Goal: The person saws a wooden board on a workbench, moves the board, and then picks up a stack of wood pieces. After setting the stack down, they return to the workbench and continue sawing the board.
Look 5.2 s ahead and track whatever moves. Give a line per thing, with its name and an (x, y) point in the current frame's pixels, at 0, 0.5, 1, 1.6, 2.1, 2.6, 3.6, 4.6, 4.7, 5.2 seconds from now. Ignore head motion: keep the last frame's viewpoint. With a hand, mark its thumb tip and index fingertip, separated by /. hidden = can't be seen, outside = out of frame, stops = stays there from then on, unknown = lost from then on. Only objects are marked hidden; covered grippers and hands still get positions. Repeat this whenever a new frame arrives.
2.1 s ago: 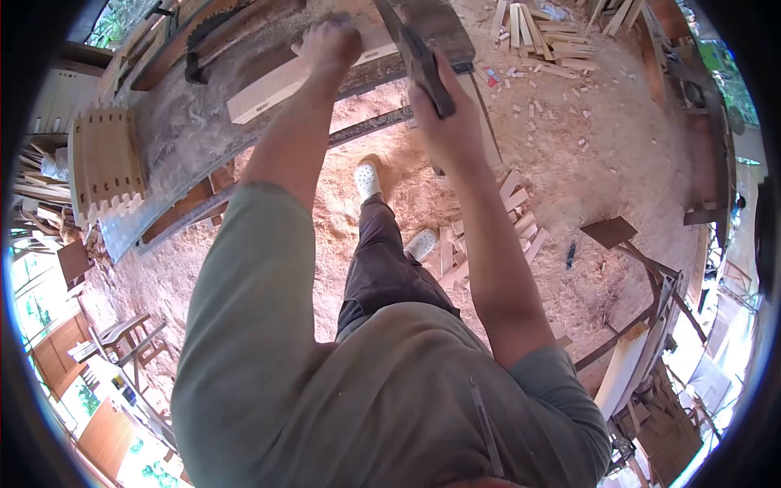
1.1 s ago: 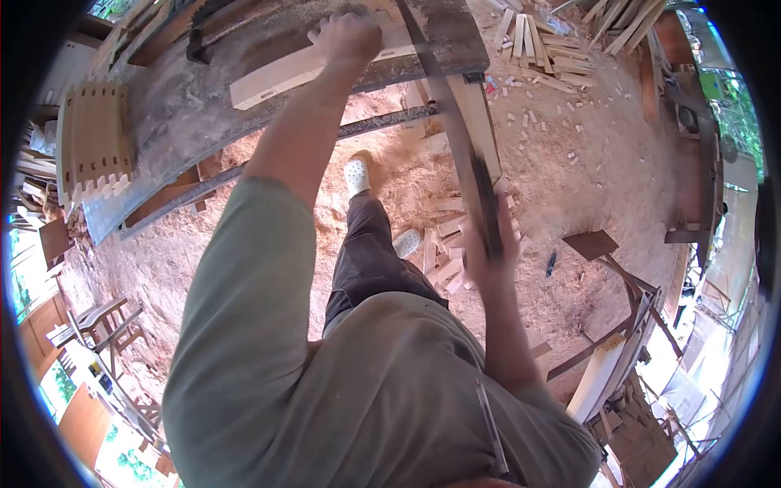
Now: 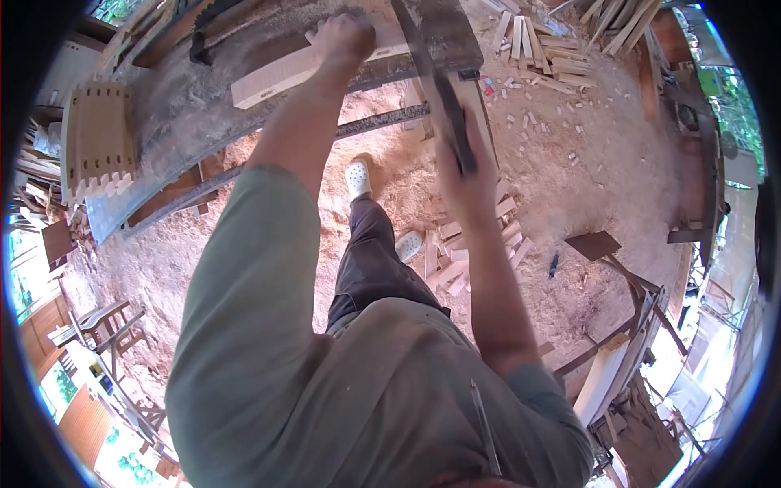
hand saw with dark handle: (433, 79) (430, 59) (426, 61) (421, 48) (440, 46) (446, 127) (561, 162) (459, 95) (451, 93) (448, 131)
left hand: (357, 27)/(349, 27) (394, 17)/(357, 20) (360, 28)/(352, 28) (358, 31)/(350, 34) (352, 28)/(341, 28) (347, 25)/(338, 29) (340, 72)/(324, 64) (353, 37)/(342, 46) (363, 28)/(348, 39) (390, 24)/(349, 22)
right hand: (442, 143)/(464, 108) (437, 107)/(455, 75) (434, 111)/(453, 80) (428, 102)/(443, 73) (443, 109)/(458, 85) (471, 211)/(484, 175) (539, 255)/(559, 237) (479, 210)/(501, 176) (474, 203)/(496, 168) (462, 224)/(487, 183)

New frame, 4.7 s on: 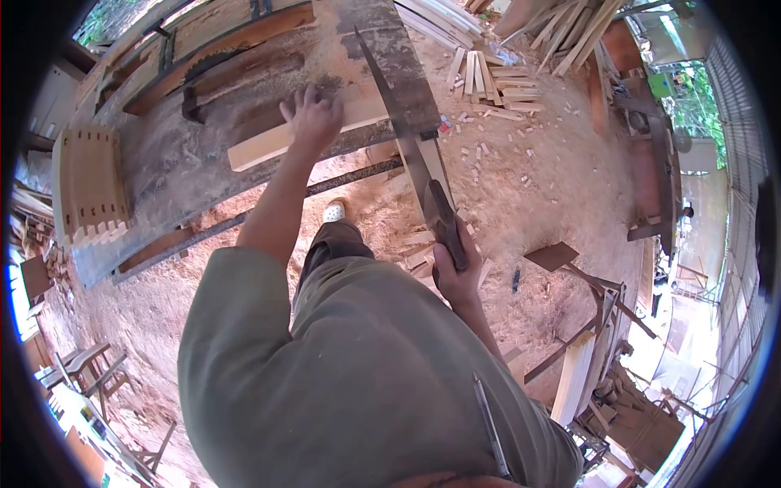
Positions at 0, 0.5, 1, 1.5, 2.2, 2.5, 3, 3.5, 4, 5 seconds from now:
hand saw with dark handle: (416, 161) (415, 194) (415, 198) (418, 203) (421, 212) (413, 187) (408, 161) (421, 230) (417, 212) (420, 222)
left hand: (341, 99)/(326, 105) (364, 93)/(326, 87) (369, 91)/(330, 78) (359, 89)/(326, 88) (337, 89)/(327, 96) stops
right hand: (438, 247)/(452, 217) (430, 264)/(446, 231) (430, 262)/(446, 232) (436, 276)/(450, 247) (438, 276)/(453, 245) (421, 238)/(434, 209) (421, 210)/(435, 182) (440, 313)/(455, 285) (432, 289)/(450, 261) (436, 297)/(454, 266)

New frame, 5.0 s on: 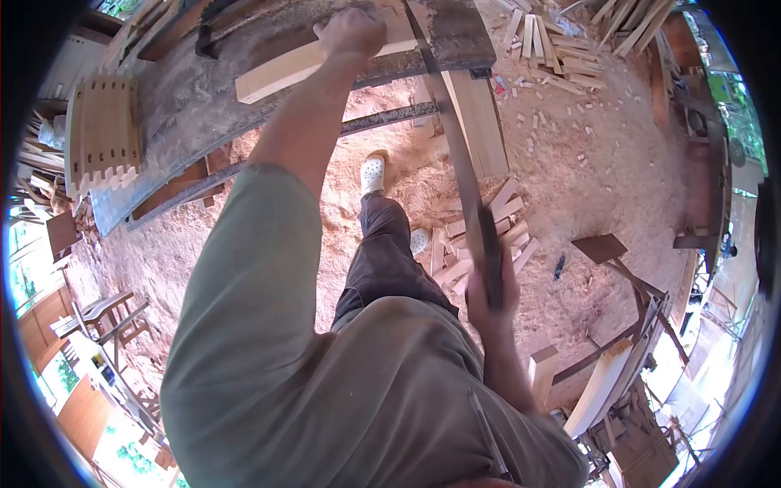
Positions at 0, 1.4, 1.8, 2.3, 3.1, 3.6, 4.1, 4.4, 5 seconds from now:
hand saw with dark handle: (464, 171) (435, 56) (457, 118) (464, 164) (452, 61) (437, 76) (469, 102) (564, 148) (499, 102)
light wooden board with mortise holes: (323, 57) (322, 56) (323, 57) (324, 57) (318, 55) (322, 63) (315, 65) (281, 68) (337, 62)
left hand: (371, 14)/(358, 22) (367, 5)/(364, 15) (368, 11)/(364, 19) (366, 7)/(368, 25) (358, 18)/(346, 22) (362, 19)/(350, 26) (353, 63)/(345, 49) (237, 50)/(245, 60) (318, 61)/(329, 67)
right hand: (474, 272)/(501, 235) (444, 113)/(463, 80) (466, 183)/(488, 151) (480, 264)/(507, 229) (455, 137)/(475, 107) (447, 148)/(466, 115) (497, 203)/(509, 168) (529, 223)/(545, 209) (500, 214)/(525, 188)

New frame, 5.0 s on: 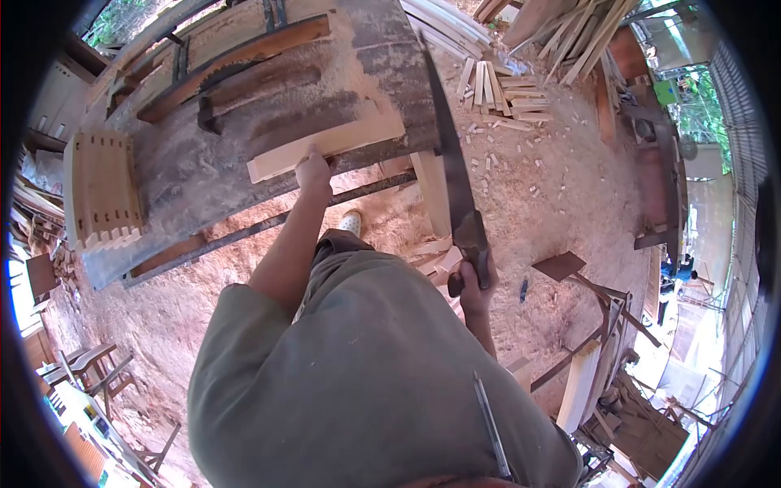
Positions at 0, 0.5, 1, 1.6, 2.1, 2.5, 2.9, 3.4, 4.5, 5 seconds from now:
hand saw with dark handle: (458, 177) (418, 177) (433, 230) (434, 222) (422, 174) (438, 233) (425, 200) (411, 156) (407, 147) (442, 254)
left hand: (310, 144)/(318, 148) (378, 105)/(355, 109) (376, 104)/(346, 97) (380, 106)/(353, 96) (372, 102)/(352, 105) (358, 104)/(348, 108) stops
right hand: (463, 263)/(480, 240) (438, 245)/(453, 214) (445, 298)/(463, 266) (447, 278)/(459, 248) (431, 219)/(441, 190) (454, 303)/(470, 271) (434, 256)/(449, 227) (418, 199)/(430, 172) (414, 188)/(430, 158) (456, 328)/(470, 299)

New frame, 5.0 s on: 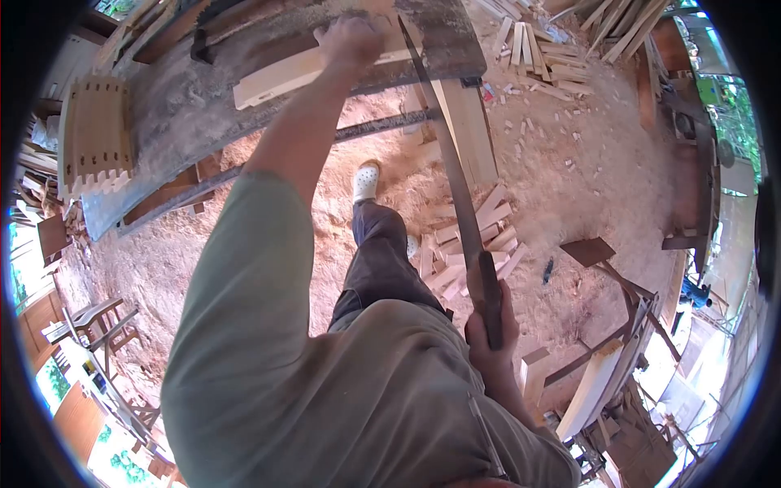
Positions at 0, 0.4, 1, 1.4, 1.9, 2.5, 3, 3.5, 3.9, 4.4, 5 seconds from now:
hand saw with dark handle: (464, 205) (423, 64) (421, 59) (439, 107) (450, 73) (444, 135) (444, 39) (441, 128) (460, 95) (561, 228) (509, 184)
left hand: (369, 23)/(358, 32) (366, 23)/(356, 31) (368, 25)/(361, 31) (371, 23)/(362, 29) (362, 26)/(349, 30) (359, 28)/(343, 35) (357, 32)/(342, 33) (359, 29)/(345, 35) (367, 24)/(366, 25) (352, 63)/(342, 61) (331, 22)/(319, 31)
right hand: (472, 305)/(494, 268) (432, 127)/(450, 98) (433, 123)/(453, 92) (455, 177)/(473, 143) (456, 141)/(471, 113) (466, 224)/(479, 187) (446, 94)/(458, 72) (464, 221)/(475, 185) (474, 162)/(475, 144) (547, 286)/(540, 290) (499, 281)/(507, 268)

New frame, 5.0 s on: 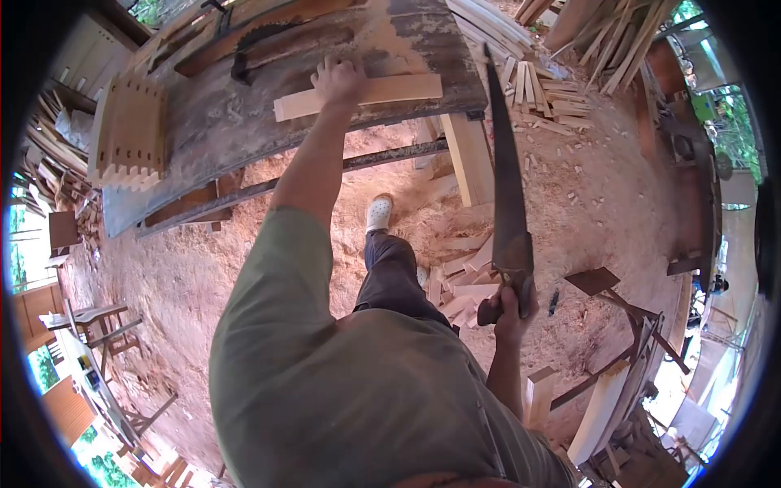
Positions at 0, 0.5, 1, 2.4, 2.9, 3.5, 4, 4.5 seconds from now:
hand saw with dark handle: (509, 201) (469, 159) (463, 149) (466, 151) (459, 118) (460, 128) (460, 139) (456, 119)
left hand: (358, 60)/(346, 67) (356, 63)/(345, 68) (387, 49)/(376, 57) (420, 69)/(388, 60) (420, 69)/(387, 62) (419, 65)/(386, 61) (397, 60)/(384, 64) (396, 61)/(382, 65)
right hand: (504, 288)/(511, 277) (483, 251)/(499, 217) (476, 225)/(495, 192) (477, 210)/(493, 183) (469, 169)/(483, 146) (470, 182)/(484, 157) (470, 200)/(487, 174) (461, 168)/(475, 142)

